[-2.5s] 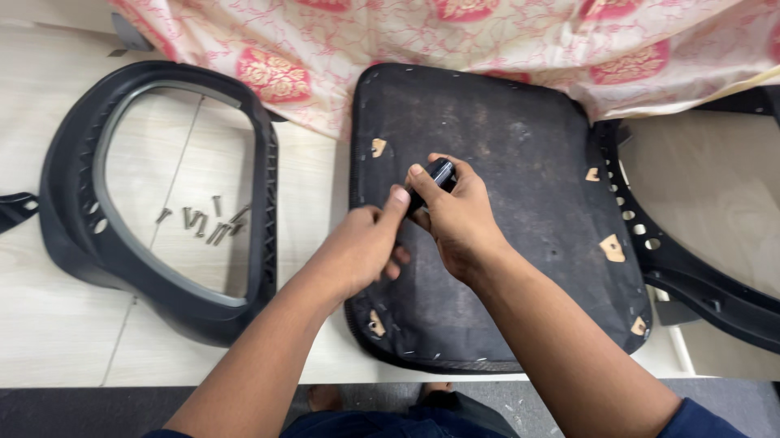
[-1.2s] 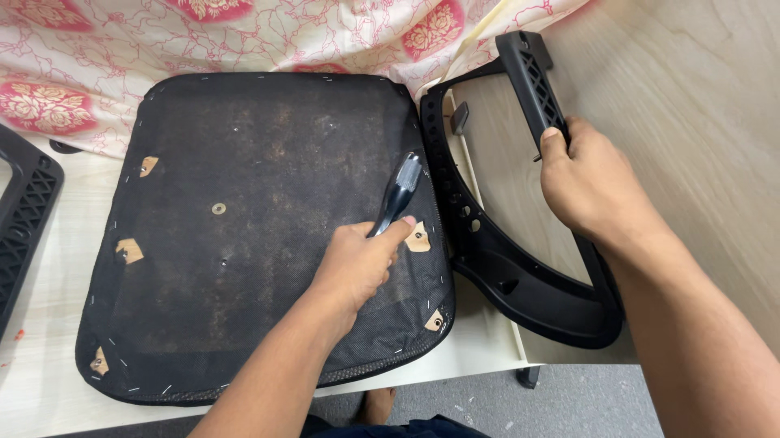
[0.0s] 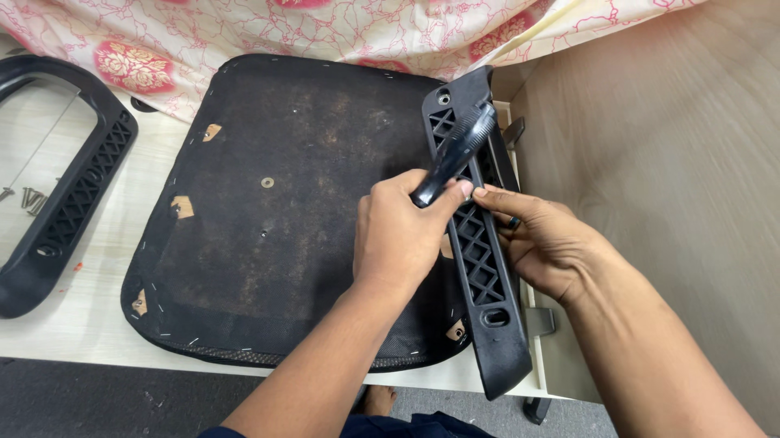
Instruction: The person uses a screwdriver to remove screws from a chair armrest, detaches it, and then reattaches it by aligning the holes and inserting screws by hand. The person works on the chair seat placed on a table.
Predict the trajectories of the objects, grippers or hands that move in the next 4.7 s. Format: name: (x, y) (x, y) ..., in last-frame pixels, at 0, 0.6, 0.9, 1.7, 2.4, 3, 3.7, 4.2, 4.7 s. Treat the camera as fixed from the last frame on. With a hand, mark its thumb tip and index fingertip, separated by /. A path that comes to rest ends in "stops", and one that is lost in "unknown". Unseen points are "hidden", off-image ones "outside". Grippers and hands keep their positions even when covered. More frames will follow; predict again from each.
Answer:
black-handled screwdriver: (446, 168) (442, 161) (408, 153) (389, 212) (388, 224) (368, 249) (341, 291) (331, 313) (346, 331)
black plastic loop armrest: (478, 231) (468, 228) (469, 225) (452, 239) (445, 243) (425, 270) (398, 317) (387, 343) (397, 381)
black chair seat cushion: (311, 209) (311, 209) (311, 209) (311, 209) (299, 209) (279, 212) (264, 228) (251, 233) (273, 259)
left hand: (463, 187)/(447, 208) (453, 177)/(444, 214) (420, 166)/(414, 197) (407, 211)/(412, 239) (410, 218)/(402, 250) (389, 244)/(376, 273) (361, 294)/(347, 317) (351, 313)/(337, 339) (366, 335)/(352, 360)
right hand: (480, 192)/(471, 192) (466, 185)/(461, 188) (471, 190)/(467, 184) (460, 200)/(434, 228) (453, 236)/(448, 251) (426, 280)/(440, 278) (407, 305)/(415, 315) (386, 320)/(387, 323) (401, 327)/(399, 316)

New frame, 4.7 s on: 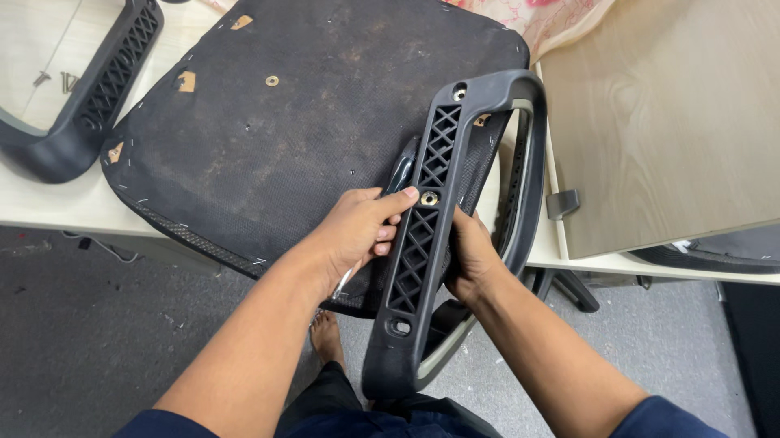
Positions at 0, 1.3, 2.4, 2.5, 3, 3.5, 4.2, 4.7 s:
black-handled screwdriver: (395, 185) (389, 192) (195, 259) (188, 259) (303, 252) (348, 228) (313, 224) (325, 224)
black plastic loop armrest: (444, 225) (433, 243) (418, 284) (418, 287) (404, 298) (376, 281) (348, 275) (339, 275)
black chair seat cushion: (319, 128) (316, 139) (315, 143) (316, 145) (309, 167) (309, 167) (309, 167) (284, 171)
left hand: (413, 189)/(399, 213) (407, 206)/(396, 225) (233, 233)/(237, 273) (219, 229)/(232, 271) (338, 259)/(315, 306) (370, 319)/(330, 260) (334, 302)/(296, 260) (332, 306)/(296, 248)
right hand: (439, 198)/(433, 198) (489, 157)/(452, 172) (456, 212)/(438, 211) (457, 217)/(440, 216) (446, 249)/(432, 247) (424, 258)/(419, 253) (405, 271)/(412, 304) (383, 285)/(379, 282)

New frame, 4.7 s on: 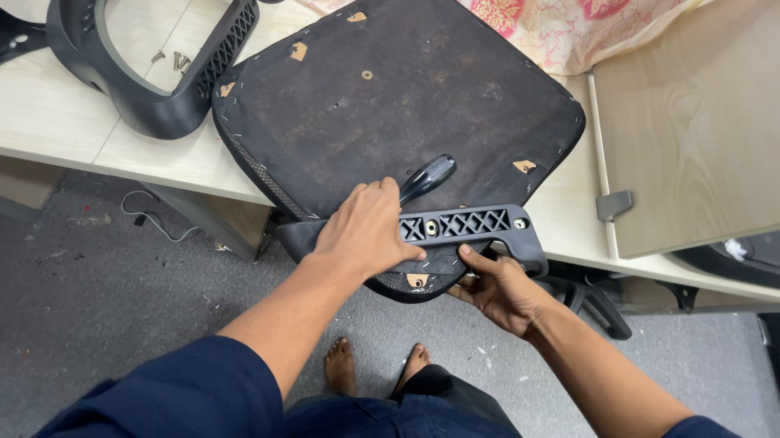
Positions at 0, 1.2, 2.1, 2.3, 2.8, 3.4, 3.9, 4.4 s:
black chair seat cushion: (396, 128) (398, 120) (409, 113) (410, 111) (414, 109) (414, 110) (408, 120) (408, 120)
left hand: (418, 259)/(387, 206) (419, 263)/(381, 221) (427, 263)/(388, 224) (425, 262)/(387, 223) (431, 259)/(401, 220) (437, 261)/(401, 222) (434, 253)/(395, 217) (433, 253)/(395, 218)
right hand: (461, 248)/(450, 251) (460, 244)/(462, 246) (449, 260)/(447, 255) (446, 250)/(445, 253) (463, 208)/(438, 225) (464, 205)/(442, 227) (459, 203)/(440, 233) (461, 199)/(442, 222)

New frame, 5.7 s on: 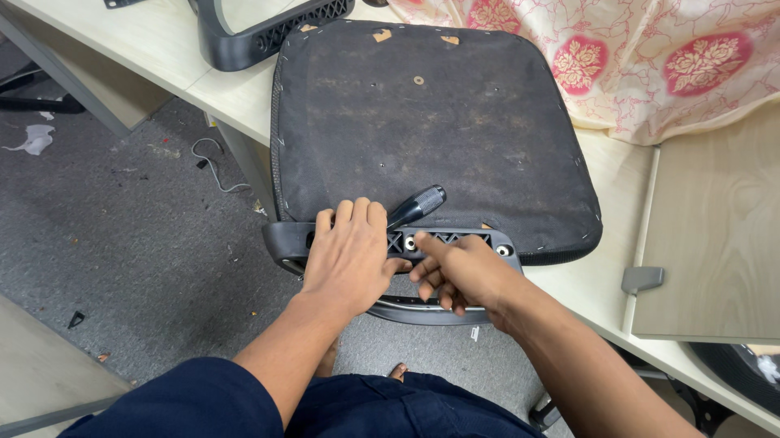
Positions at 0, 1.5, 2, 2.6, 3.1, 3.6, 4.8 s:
black-handled screwdriver: (408, 212) (464, 201) (460, 199) (446, 178) (436, 157) stops
left hand: (401, 264)/(374, 226) (411, 268)/(376, 220) (410, 266)/(374, 221) (410, 269)/(374, 224) (410, 268)/(374, 222) (407, 269)/(365, 193) (385, 258)/(350, 171)
right hand: (419, 235)/(418, 283) (479, 192)/(465, 200) (472, 187)/(470, 207) (456, 205)/(471, 196) (422, 212)/(418, 163) (413, 207)/(410, 184) (369, 234)/(365, 215)

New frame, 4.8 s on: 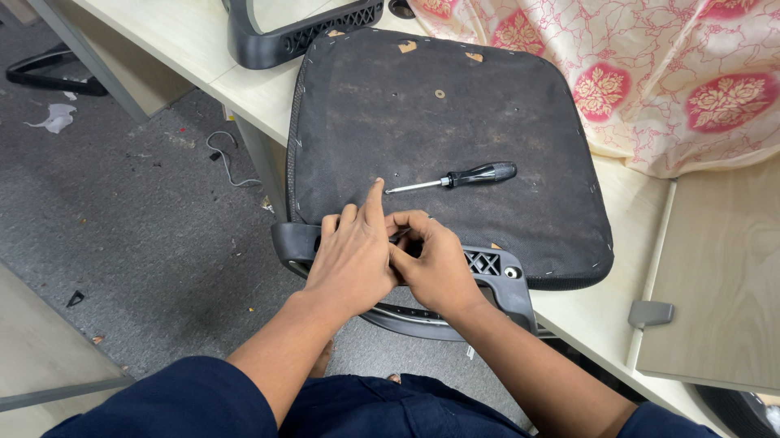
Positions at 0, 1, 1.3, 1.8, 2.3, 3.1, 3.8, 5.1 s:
black plastic loop armrest: (408, 270) (411, 265) (411, 263) (415, 261) (422, 261) (416, 261) (403, 256) (398, 262)
left hand: (398, 270)/(370, 181) (415, 280)/(373, 186) (410, 275)/(372, 193) (390, 273)/(358, 204) (372, 272)/(327, 203) (368, 269)/(328, 209) (354, 247)/(345, 259) (340, 218)/(340, 236)
right hand: (385, 245)/(382, 226) (455, 245)/(453, 241) (426, 277)/(455, 257) (440, 274)/(470, 251) (459, 278)/(501, 244) (462, 281)/(503, 242) (452, 276)/(493, 240) (442, 286)/(487, 255)

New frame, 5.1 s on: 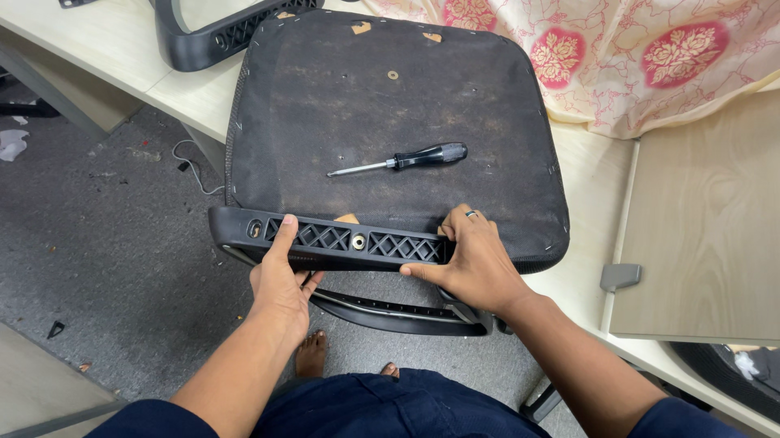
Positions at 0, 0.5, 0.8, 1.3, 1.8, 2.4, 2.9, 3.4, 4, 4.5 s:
black plastic loop armrest: (357, 258) (348, 252) (345, 253) (344, 253) (344, 253) (337, 249) (330, 248) (322, 248) stops
left hand: (291, 220)/(300, 238) (283, 211)/(298, 232) (280, 210)/(294, 228) (210, 243)/(257, 240) (230, 243)/(267, 235) (225, 233)/(264, 236) (215, 226)/(257, 243) (200, 223)/(259, 236) (197, 218)/(250, 235) (249, 207)/(268, 222)
right hand: (402, 278)/(446, 242) (389, 275)/(433, 242) (388, 273)/(433, 243) (389, 273)/(433, 240) (388, 272)/(433, 238) (387, 269)/(428, 236) (384, 269)/(427, 238) (376, 275)/(417, 237) (373, 276)/(416, 239) (394, 257)/(424, 239)

